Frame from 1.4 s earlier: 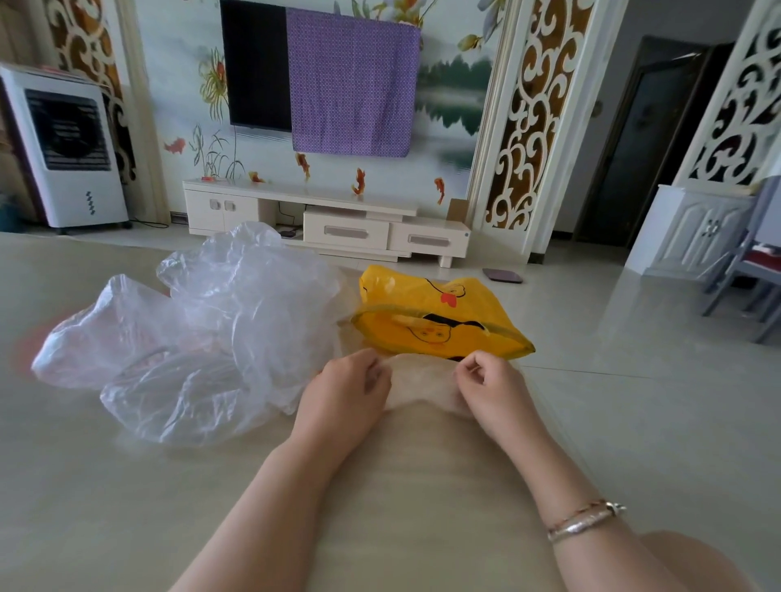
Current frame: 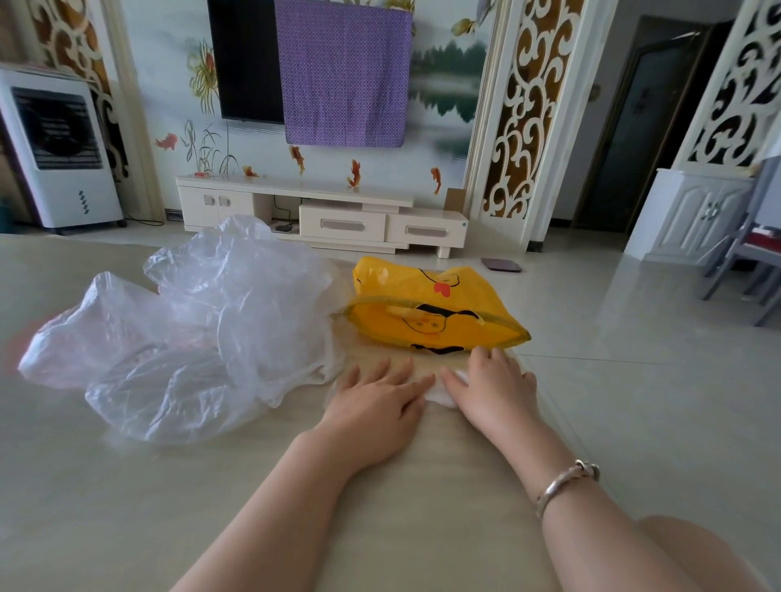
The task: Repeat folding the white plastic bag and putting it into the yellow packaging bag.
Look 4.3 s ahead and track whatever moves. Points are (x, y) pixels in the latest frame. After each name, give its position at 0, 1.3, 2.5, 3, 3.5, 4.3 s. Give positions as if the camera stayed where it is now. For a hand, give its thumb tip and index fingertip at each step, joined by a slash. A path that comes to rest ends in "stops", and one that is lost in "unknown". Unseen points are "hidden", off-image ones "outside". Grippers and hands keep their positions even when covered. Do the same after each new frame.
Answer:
white plastic bag: (437, 388) (427, 423) (428, 434) (422, 413) (415, 411) (420, 374)
left hand: (423, 394)/(438, 365) (417, 394)/(437, 385) (430, 406)/(431, 406) (414, 396)/(421, 395) (366, 401)/(433, 402) (404, 379)/(394, 402)
right hand: (441, 361)/(472, 364) (446, 368)/(447, 362) (441, 365)/(457, 385) (424, 371)/(434, 362) (444, 443)/(420, 423) (414, 364)/(417, 370)

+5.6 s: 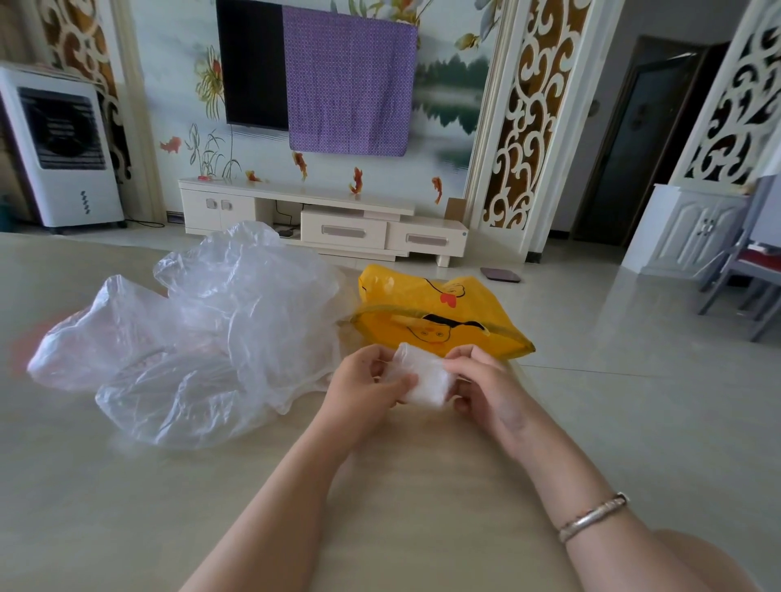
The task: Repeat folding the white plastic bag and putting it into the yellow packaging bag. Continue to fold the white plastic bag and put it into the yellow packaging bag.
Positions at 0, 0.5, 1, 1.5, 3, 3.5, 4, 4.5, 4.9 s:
white plastic bag: (420, 373) (398, 334) hidden hidden hidden hidden hidden hidden hidden
white plastic bag: hidden hidden hidden (281, 360) (428, 352) (426, 406) (410, 353) (405, 391) (406, 406)
left hand: (414, 377)/(408, 363) (351, 334)/(364, 338) (334, 340)/(348, 333) (323, 363)/(328, 353) (384, 342)/(381, 341) (403, 345)/(402, 358) (363, 330)/(347, 352) (332, 361)/(328, 347) (362, 366)/(397, 352)
right hand: (437, 366)/(444, 363) (424, 333)/(407, 327) (407, 325)/(411, 341) (428, 369)/(409, 363) (471, 342)/(456, 339) (448, 324)/(426, 343) (454, 335)/(442, 347) (443, 346)/(446, 355) (421, 365)/(409, 335)

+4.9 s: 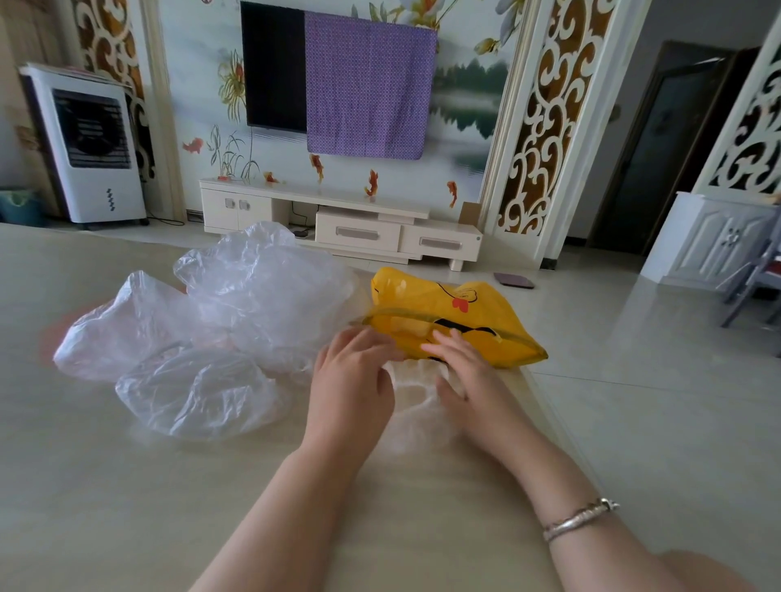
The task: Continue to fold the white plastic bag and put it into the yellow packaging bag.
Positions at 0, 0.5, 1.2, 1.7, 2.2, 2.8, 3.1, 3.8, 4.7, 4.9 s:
white plastic bag: (415, 409) (417, 420) (413, 418) (407, 410) (408, 379) (407, 393) (410, 393) (408, 377) stops
left hand: (372, 367)/(408, 355) (379, 369)/(404, 340) (394, 379)/(390, 356) (413, 383)/(402, 391) (372, 375)/(358, 389) (346, 370)/(347, 364) (359, 363)/(362, 349) (403, 352)/(400, 342) (391, 385)/(398, 381) (386, 361)/(385, 381)
right hand: (431, 369)/(420, 339) (423, 371)/(410, 339) (410, 382)/(412, 345) (410, 415)/(412, 416) (439, 377)/(436, 378) (440, 382)/(457, 371) (449, 387)/(456, 384) (475, 324)/(456, 324) (410, 419)/(404, 416) (416, 384)/(419, 404)

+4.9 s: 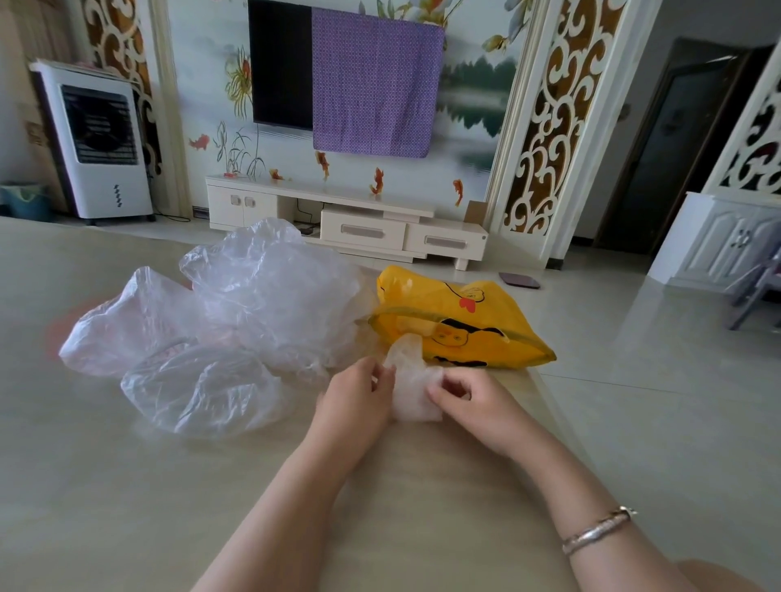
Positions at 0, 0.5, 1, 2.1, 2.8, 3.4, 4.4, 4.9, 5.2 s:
white plastic bag: (411, 382) (404, 377) (411, 371) (403, 389) (407, 400) (411, 394) hidden hidden hidden
left hand: (393, 360)/(391, 381) (396, 385)/(375, 365) (404, 371)/(379, 346) (382, 366)/(377, 364) (400, 375)/(404, 358) (403, 383)/(393, 358) (363, 361)/(371, 351) (343, 357)/(349, 338) (341, 351)/(329, 326)
right hand: (423, 384)/(425, 404) (420, 391)/(405, 382) (418, 400)/(411, 385) (410, 365)/(420, 377) (401, 375)/(414, 376) (408, 375)/(417, 377) (446, 340)/(447, 346) (433, 362)/(434, 339) (424, 365)/(414, 350)

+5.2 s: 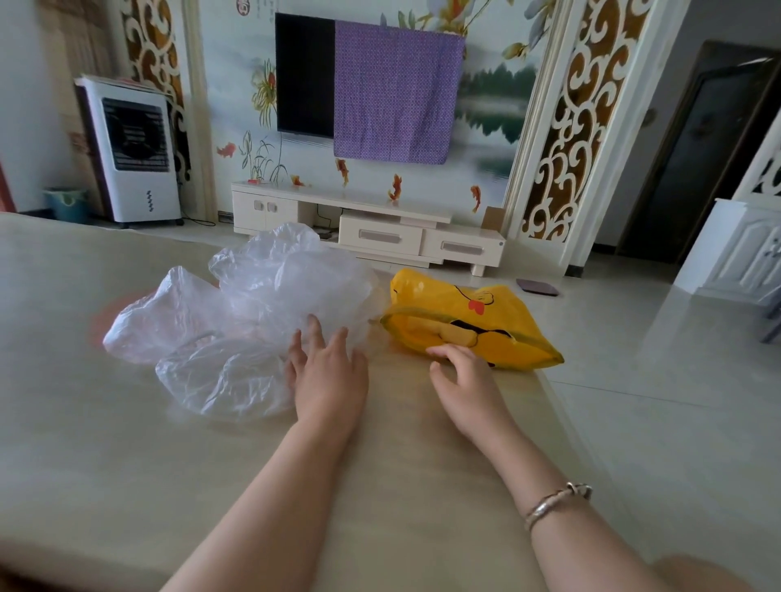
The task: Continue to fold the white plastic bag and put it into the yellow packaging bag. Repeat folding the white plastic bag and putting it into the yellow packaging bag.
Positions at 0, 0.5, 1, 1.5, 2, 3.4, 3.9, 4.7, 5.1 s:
white plastic bag: hidden (387, 312) (449, 340) (428, 348) (465, 362) (437, 366) (429, 373) (428, 414) (431, 406)
left hand: (353, 346)/(343, 323) (368, 321)/(377, 310) (429, 345)/(428, 350) (409, 359)/(408, 369) (375, 337)/(394, 345) (391, 338)/(392, 347) (376, 334)/(369, 339) (438, 416)/(411, 361) (421, 379)/(417, 371)
right hand: (432, 362)/(423, 348) (438, 355)/(426, 349) (425, 345)/(418, 344) (444, 347)/(442, 351) (515, 328)/(502, 331) (500, 334)/(489, 343) (473, 343)/(480, 349) (444, 402)/(439, 367) (430, 421)/(442, 389)

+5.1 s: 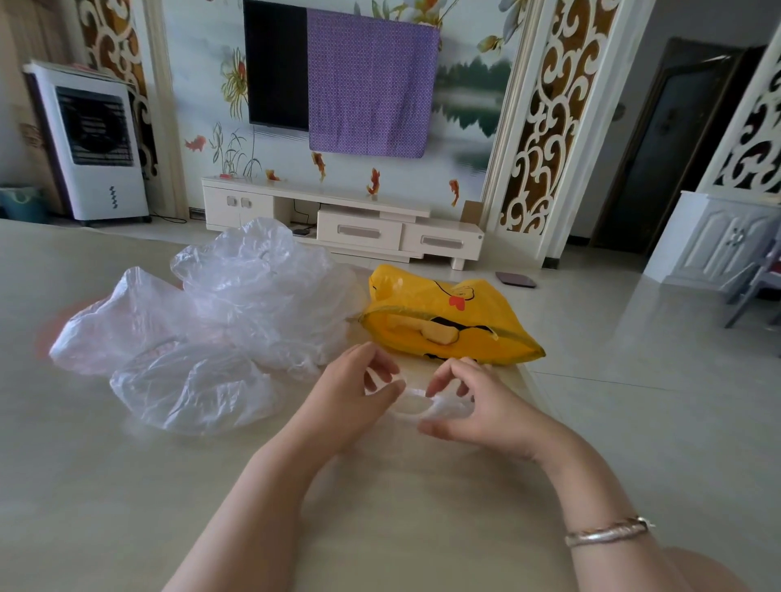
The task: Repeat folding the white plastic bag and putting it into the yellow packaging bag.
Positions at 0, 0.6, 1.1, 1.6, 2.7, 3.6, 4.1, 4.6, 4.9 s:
white plastic bag: (412, 409) (416, 386) (408, 387) (406, 395) (402, 397) (371, 401) (393, 382) (396, 389) (393, 390)
left hand: (402, 380)/(397, 373) (398, 386)/(382, 383) (361, 365)/(353, 387) (350, 363)/(334, 367) (419, 369)/(408, 352) (365, 366)/(375, 345) (383, 380)/(395, 382) (386, 387)/(368, 369) (381, 388)/(363, 360)
right hand: (412, 425)/(423, 391) (439, 363)/(442, 389) (444, 379)/(448, 407) (444, 376)/(469, 377) (471, 325)/(452, 328) (384, 420)/(375, 387) (399, 416)/(395, 410) (400, 389)/(421, 365) (396, 403)/(389, 384)

